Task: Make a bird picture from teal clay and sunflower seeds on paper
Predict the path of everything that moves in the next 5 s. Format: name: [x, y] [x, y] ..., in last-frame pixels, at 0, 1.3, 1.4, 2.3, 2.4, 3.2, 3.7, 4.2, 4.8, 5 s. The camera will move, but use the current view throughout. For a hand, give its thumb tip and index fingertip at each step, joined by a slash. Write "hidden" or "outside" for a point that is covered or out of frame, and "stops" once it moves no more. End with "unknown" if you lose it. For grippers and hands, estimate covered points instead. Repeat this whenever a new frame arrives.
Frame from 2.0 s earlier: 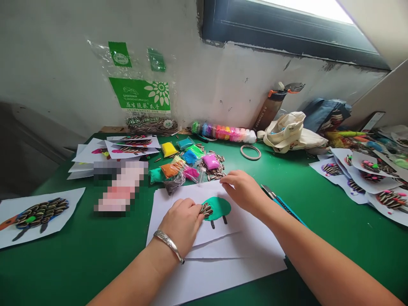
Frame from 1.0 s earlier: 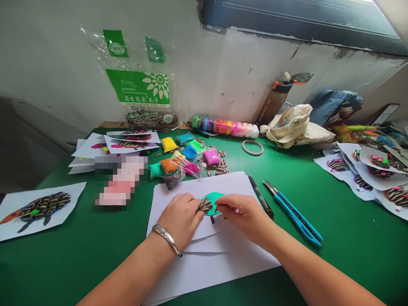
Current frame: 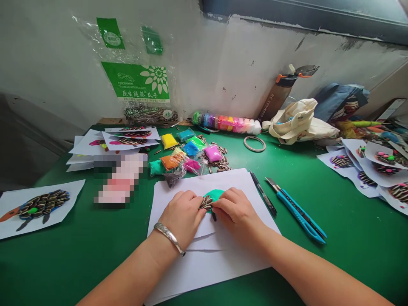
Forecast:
striped sunflower seed: hidden hidden hidden hidden hidden hidden hidden [206, 189] [214, 190] [217, 190]
left hand: [202, 207]/[204, 208] [203, 206]/[204, 207] [204, 207]/[204, 208] [205, 206]/[203, 207] [206, 207]/[203, 208] [202, 203]/[202, 207] [202, 201]/[202, 205] [200, 199]/[202, 202] [194, 199]/[200, 204] [195, 200]/[201, 206]
right hand: [216, 205]/[216, 212] [217, 206]/[219, 214] [219, 205]/[219, 213] [221, 203]/[218, 210] [223, 199]/[219, 205] [212, 168]/[211, 171] [213, 166]/[212, 169] [222, 182]/[218, 178] [212, 182]/[205, 182] [220, 187]/[212, 189]

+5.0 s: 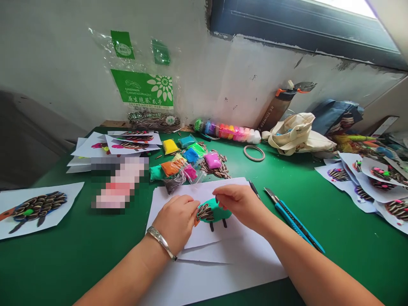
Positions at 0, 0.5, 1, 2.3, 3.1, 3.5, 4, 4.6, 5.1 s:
striped sunflower seed: [216, 199] [216, 200] [214, 202] [209, 202] [210, 201] [209, 201] [209, 202] hidden hidden
left hand: [195, 208]/[200, 215] [196, 211]/[201, 212] [196, 211]/[202, 208] [207, 211]/[208, 209] [209, 216]/[208, 211] [207, 217]/[208, 210] [207, 218]/[208, 204] [205, 217]/[207, 210] [207, 218]/[209, 208]
right hand: [220, 196]/[212, 197] [222, 199]/[217, 203] [222, 202]/[215, 205] [214, 197]/[212, 203] [218, 196]/[212, 198] [215, 199]/[212, 205] [224, 182]/[219, 187] [210, 173]/[207, 177] [223, 202]/[216, 203]

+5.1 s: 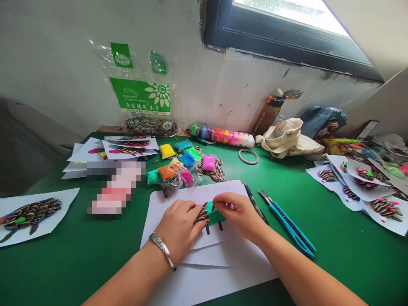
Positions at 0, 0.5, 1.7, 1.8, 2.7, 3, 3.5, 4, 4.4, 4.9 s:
striped sunflower seed: hidden hidden hidden hidden hidden hidden hidden hidden [214, 188] [211, 209]
right hand: [219, 205]/[213, 206] [213, 203]/[209, 206] [214, 207]/[212, 215] [214, 208]/[213, 216] [202, 174]/[202, 178] [203, 175]/[201, 178] [206, 173]/[205, 177] [205, 176]/[205, 179] [220, 189]/[214, 194] [216, 209]/[210, 211]

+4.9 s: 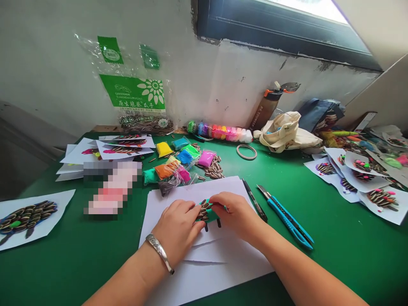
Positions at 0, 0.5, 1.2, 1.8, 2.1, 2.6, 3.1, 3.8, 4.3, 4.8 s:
striped sunflower seed: hidden hidden hidden hidden hidden hidden hidden hidden [208, 193] [183, 198]
left hand: [201, 221]/[203, 212] [202, 221]/[205, 214] [203, 222]/[205, 215] [202, 222]/[204, 215] [202, 222]/[204, 215] [201, 222]/[203, 218] [201, 223]/[203, 217] [201, 223]/[203, 218] [202, 216]/[203, 212] [190, 201]/[190, 217]
right hand: [214, 206]/[208, 208] [211, 207]/[210, 213] [217, 203]/[215, 212] [216, 205]/[215, 213] [217, 182]/[214, 189] [201, 167]/[201, 170] [207, 159]/[208, 165] [200, 165]/[199, 168] [210, 192]/[207, 195] [189, 196]/[184, 203]

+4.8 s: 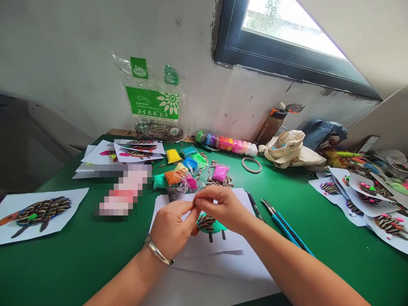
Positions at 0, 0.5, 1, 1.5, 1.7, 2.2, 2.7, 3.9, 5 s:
striped sunflower seed: hidden hidden hidden [202, 211] [209, 213] [210, 213] [216, 220] [217, 223] hidden
left hand: [200, 207]/[198, 223] [200, 215]/[201, 215] [201, 216]/[201, 219] [209, 212]/[211, 226] [215, 218]/[215, 226] [218, 223]/[216, 234] [209, 222]/[211, 220] [208, 232]/[210, 230] [205, 229]/[208, 230]
right hand: [200, 203]/[195, 209] [211, 170]/[212, 175] [206, 172]/[205, 173] [212, 212]/[203, 215] [215, 213]/[206, 213] [219, 223]/[208, 223] [222, 220]/[218, 225] [223, 221]/[223, 230] [225, 193]/[224, 200]

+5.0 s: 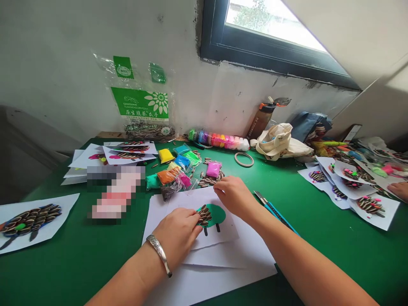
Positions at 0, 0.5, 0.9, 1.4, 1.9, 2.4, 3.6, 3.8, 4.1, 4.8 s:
bag of pink clay: [214, 169] [214, 169] [214, 169] [214, 169] [214, 169] [214, 169] [214, 169] [214, 169] [213, 168] [224, 164]
striped sunflower seed: hidden hidden hidden [218, 215] [212, 221] [210, 222] [210, 222] hidden hidden hidden
left hand: [199, 225]/[202, 225] [197, 224]/[198, 227] [197, 224]/[199, 227] [199, 224]/[200, 225] [199, 223]/[202, 222] [202, 221]/[202, 219] stops
right hand: [218, 188]/[217, 195] [198, 171]/[195, 174] [201, 171]/[199, 176] [223, 215]/[217, 218] [220, 222]/[212, 224] [219, 221]/[212, 228] [222, 216]/[218, 222] [226, 202]/[220, 205] [214, 172]/[214, 160] [220, 165]/[222, 159]

